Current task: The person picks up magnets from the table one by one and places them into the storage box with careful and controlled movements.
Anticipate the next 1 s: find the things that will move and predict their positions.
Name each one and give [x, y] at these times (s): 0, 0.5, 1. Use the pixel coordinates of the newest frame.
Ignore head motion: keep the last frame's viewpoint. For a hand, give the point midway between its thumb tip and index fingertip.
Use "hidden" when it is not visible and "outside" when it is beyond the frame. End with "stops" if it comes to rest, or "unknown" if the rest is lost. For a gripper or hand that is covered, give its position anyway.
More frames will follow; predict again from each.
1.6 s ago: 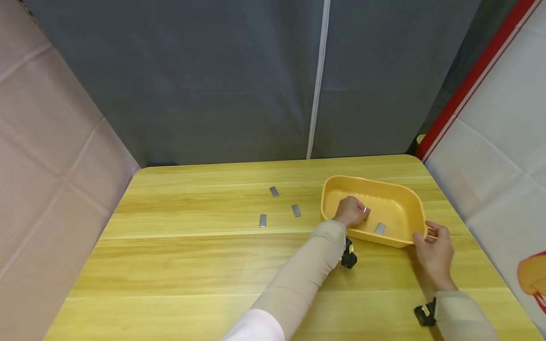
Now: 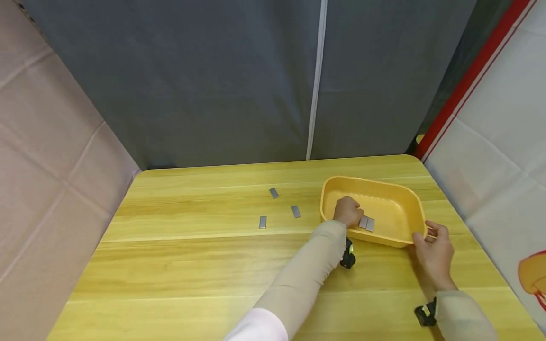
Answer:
left hand: [362, 210] [365, 202] [372, 195]

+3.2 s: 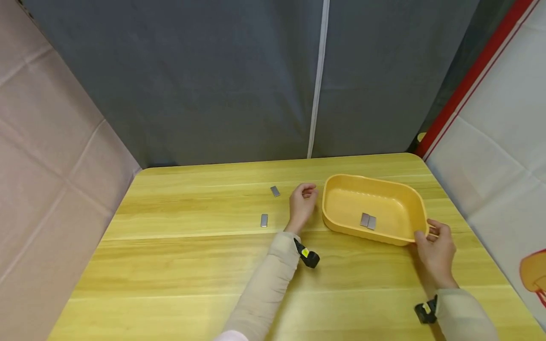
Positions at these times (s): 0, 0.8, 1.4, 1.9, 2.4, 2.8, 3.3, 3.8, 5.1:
left hand: [316, 189] [297, 200] [297, 204] [299, 208] [301, 209] stops

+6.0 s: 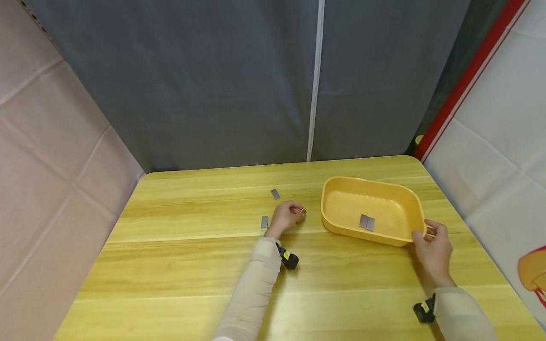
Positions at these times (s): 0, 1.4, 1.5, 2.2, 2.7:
small gray rectangular magnet: [303, 211] [341, 201] [343, 202] [348, 204] [350, 201]
left hand: [304, 213] [342, 203] [344, 204] [349, 205] [350, 203]

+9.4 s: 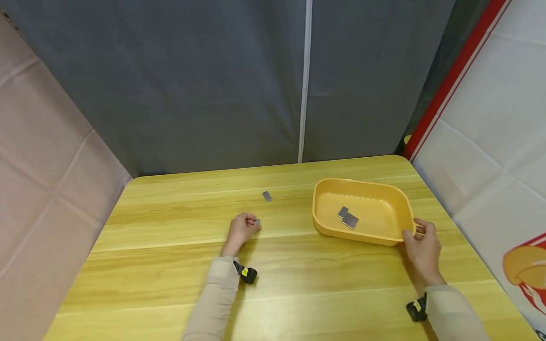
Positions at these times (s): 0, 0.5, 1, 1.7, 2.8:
small gray rectangular magnet: [257, 224] [258, 225] [258, 225] [259, 225] [289, 216]
left hand: [257, 224] [258, 226] [257, 228] [258, 228] [288, 219]

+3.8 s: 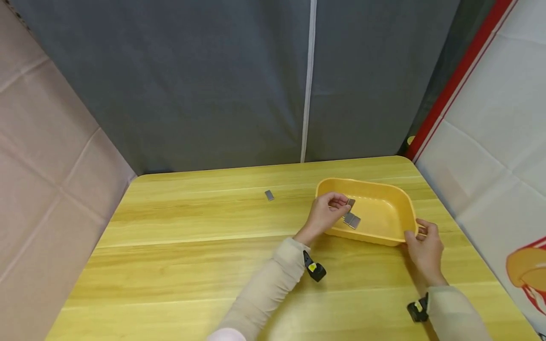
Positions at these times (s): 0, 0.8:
small gray rectangular magnet: [351, 203] [380, 206]
left hand: [349, 206] [381, 207]

